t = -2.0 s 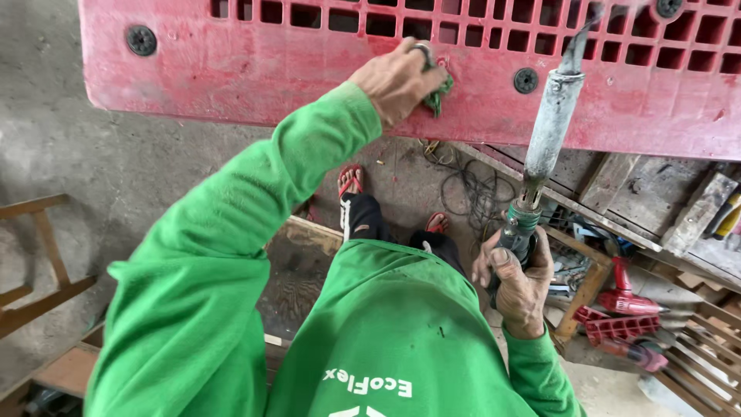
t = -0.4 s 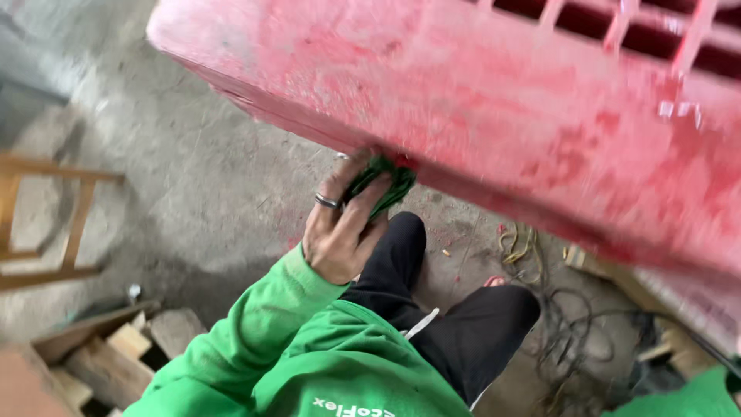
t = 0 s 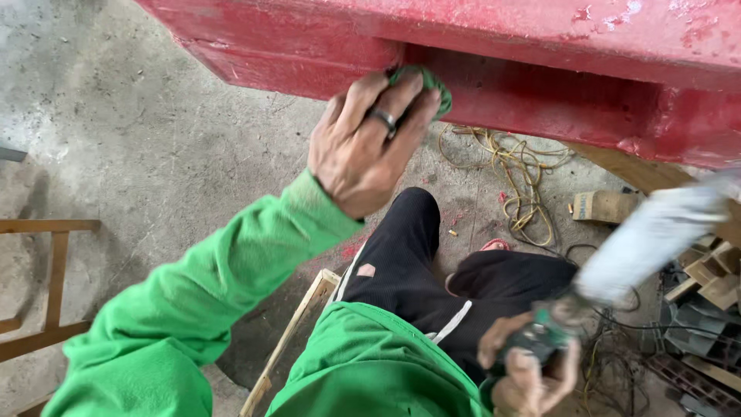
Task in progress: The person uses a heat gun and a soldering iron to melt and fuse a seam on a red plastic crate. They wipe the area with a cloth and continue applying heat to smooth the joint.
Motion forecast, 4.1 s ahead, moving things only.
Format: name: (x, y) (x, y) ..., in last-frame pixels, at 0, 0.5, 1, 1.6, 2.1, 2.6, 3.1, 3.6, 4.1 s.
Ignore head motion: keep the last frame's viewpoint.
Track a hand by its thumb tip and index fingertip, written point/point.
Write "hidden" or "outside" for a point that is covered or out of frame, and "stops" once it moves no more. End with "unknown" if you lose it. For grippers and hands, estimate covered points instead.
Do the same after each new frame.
soldering iron with taped green handle: (564, 313) (473, 264) (472, 251) (478, 248) (476, 246) (469, 245) (472, 243) (467, 244) (471, 250)
green cloth rag: (421, 90) hidden hidden hidden (399, 83) hidden hidden hidden (368, 162)
left hand: (404, 128)/(422, 96) (420, 107)/(417, 78) (444, 77)/(461, 42) (417, 104)/(418, 84) (403, 110)/(398, 95) (423, 101)/(414, 105) (417, 106)/(404, 93) (440, 103)/(435, 92) (362, 192)/(372, 158)
right hand: (551, 362)/(562, 318) (467, 303)/(467, 282) (468, 292)/(464, 273) (469, 283)/(467, 269) (467, 284)/(467, 267) (461, 282)/(463, 264) (463, 280)/(462, 262) (459, 283)/(460, 266) (464, 287)/(463, 272)

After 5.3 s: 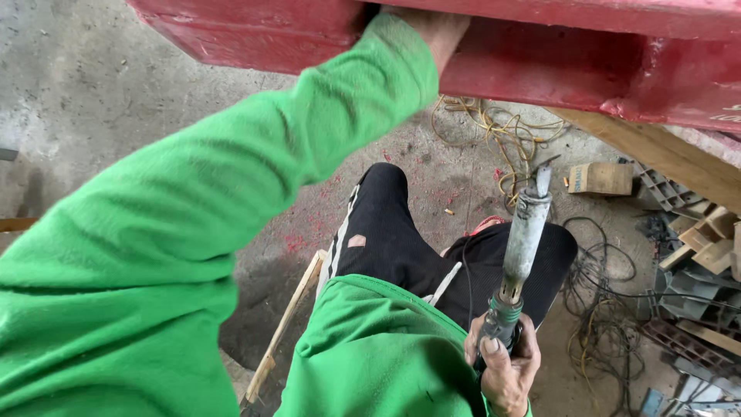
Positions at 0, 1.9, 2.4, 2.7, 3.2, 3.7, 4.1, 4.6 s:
soldering iron with taped green handle: (508, 295) (441, 211) (424, 272) (418, 295) (392, 270) (381, 269) (387, 275) (401, 273)
right hand: (491, 336)/(493, 310) (446, 286)/(466, 224) (412, 331)/(440, 291) (408, 355)/(434, 314) (375, 332)/(408, 290) (353, 349)/(397, 289) (356, 361)/(402, 296) (372, 363)/(415, 303)

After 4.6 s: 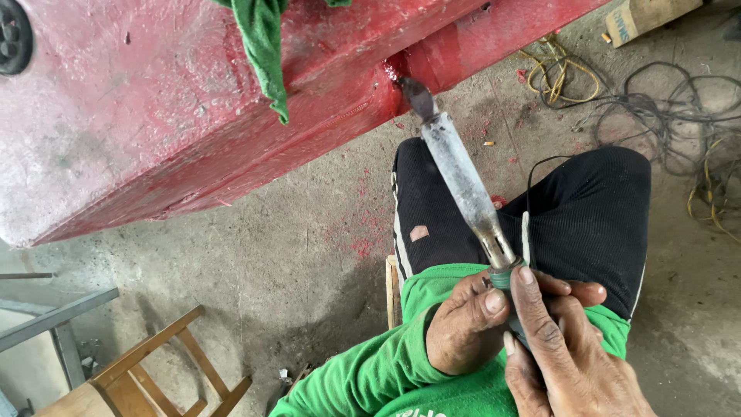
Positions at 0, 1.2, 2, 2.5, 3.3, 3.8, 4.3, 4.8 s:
soldering iron with taped green handle: (502, 262) (504, 204) (511, 175) (492, 87) (481, 89) (512, 161) (473, 108) (484, 108)
left hand: (492, 296)/(549, 298) (501, 247)/(570, 252) (532, 207)/(613, 200) (497, 140)/(560, 138) (485, 131)/(557, 118) (523, 197)/(597, 180) (473, 136)/(566, 127) (474, 152)/(549, 146)
right hand: (512, 353)/(528, 280) (545, 308)/(535, 211) (609, 277)/(552, 154) (577, 178)/(522, 71) (569, 183)/(508, 74) (608, 265)/(548, 136) (527, 210)/(483, 95) (584, 238)/(601, 86)

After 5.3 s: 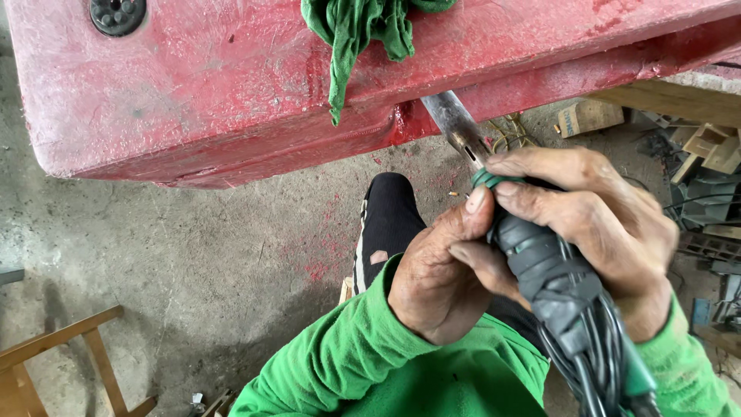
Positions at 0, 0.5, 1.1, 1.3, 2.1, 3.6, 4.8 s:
soldering iron with taped green handle: (485, 169) (496, 132) (506, 146) (506, 138) (526, 161) (459, 139) (486, 234)
left hand: (473, 199)/(512, 224) (431, 193)/(432, 180) (370, 118)/(327, 71) (367, 123)/(332, 81) (369, 116)/(334, 78) (366, 120)/(338, 79) (465, 253)/(520, 255)
right hand: (456, 240)/(510, 190) (511, 179)/(551, 137) (533, 196)/(561, 154) (521, 188)/(549, 143) (560, 214)/(563, 160) (473, 205)/(494, 153) (480, 293)/(500, 266)

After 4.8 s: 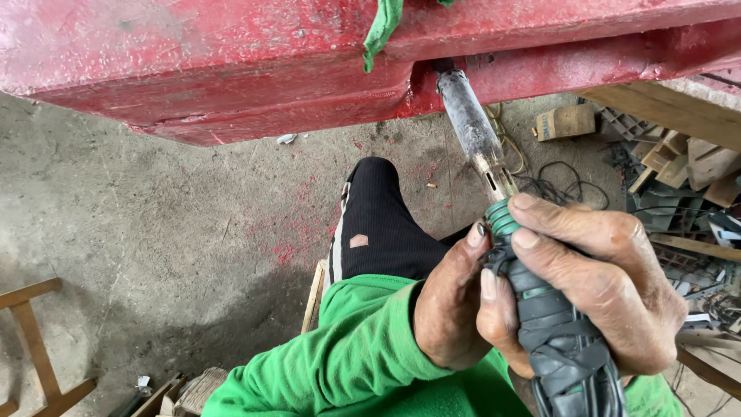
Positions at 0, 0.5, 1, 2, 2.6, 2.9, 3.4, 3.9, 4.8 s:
soldering iron with taped green handle: (501, 202) (494, 205) (481, 208) (469, 225) (482, 187) (467, 193) (472, 159) (475, 183) (481, 187)
left hand: (471, 226)/(525, 231) (467, 247)/(514, 232) (457, 247)/(500, 233) (437, 256)/(498, 247) (467, 216)/(490, 213) (446, 222)/(489, 201) (453, 189)/(488, 180) (457, 211)/(497, 184) (473, 219)/(500, 207)
right hand: (498, 259)/(529, 227) (491, 258)/(522, 232) (471, 260)/(497, 232) (451, 289)/(463, 267) (481, 237)/(519, 209) (453, 258)/(484, 229) (460, 221)/(493, 192) (462, 236)/(494, 200) (481, 245)/(522, 212)

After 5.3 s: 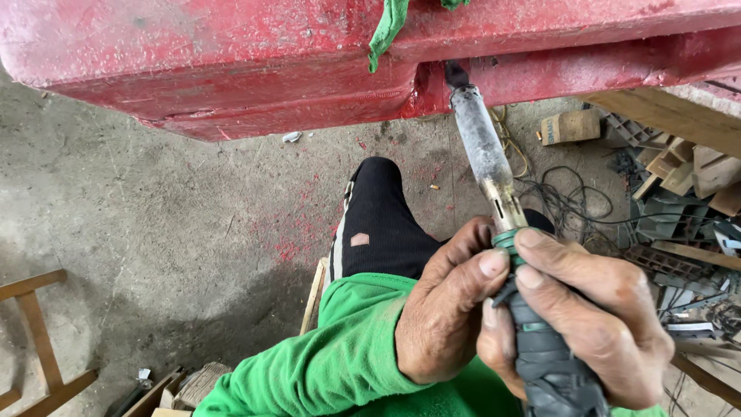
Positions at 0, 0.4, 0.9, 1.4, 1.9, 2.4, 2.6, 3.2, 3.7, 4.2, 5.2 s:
soldering iron with taped green handle: (511, 228) (489, 231) (479, 216) (467, 203) (499, 163) (505, 187) (487, 193) (510, 149) (487, 225) (486, 203) (452, 275)
left hand: (490, 259)/(518, 245) (468, 255)/(496, 247) (454, 243)/(483, 234) (430, 223)/(479, 218) (466, 193)/(501, 194) (483, 218)/(511, 203) (458, 216)/(497, 202) (489, 180)/(526, 186) (479, 256)/(506, 233) (465, 229)/(505, 210) (436, 297)/(484, 284)
right hand: (493, 288)/(529, 268) (472, 292)/(503, 272) (454, 281)/(483, 257) (437, 278)/(465, 243) (475, 238)/(519, 200) (499, 250)/(540, 219) (474, 260)/(507, 229) (494, 223)/(541, 185) (490, 290)/(527, 266) (478, 268)/(510, 247) (431, 333)/(456, 321)

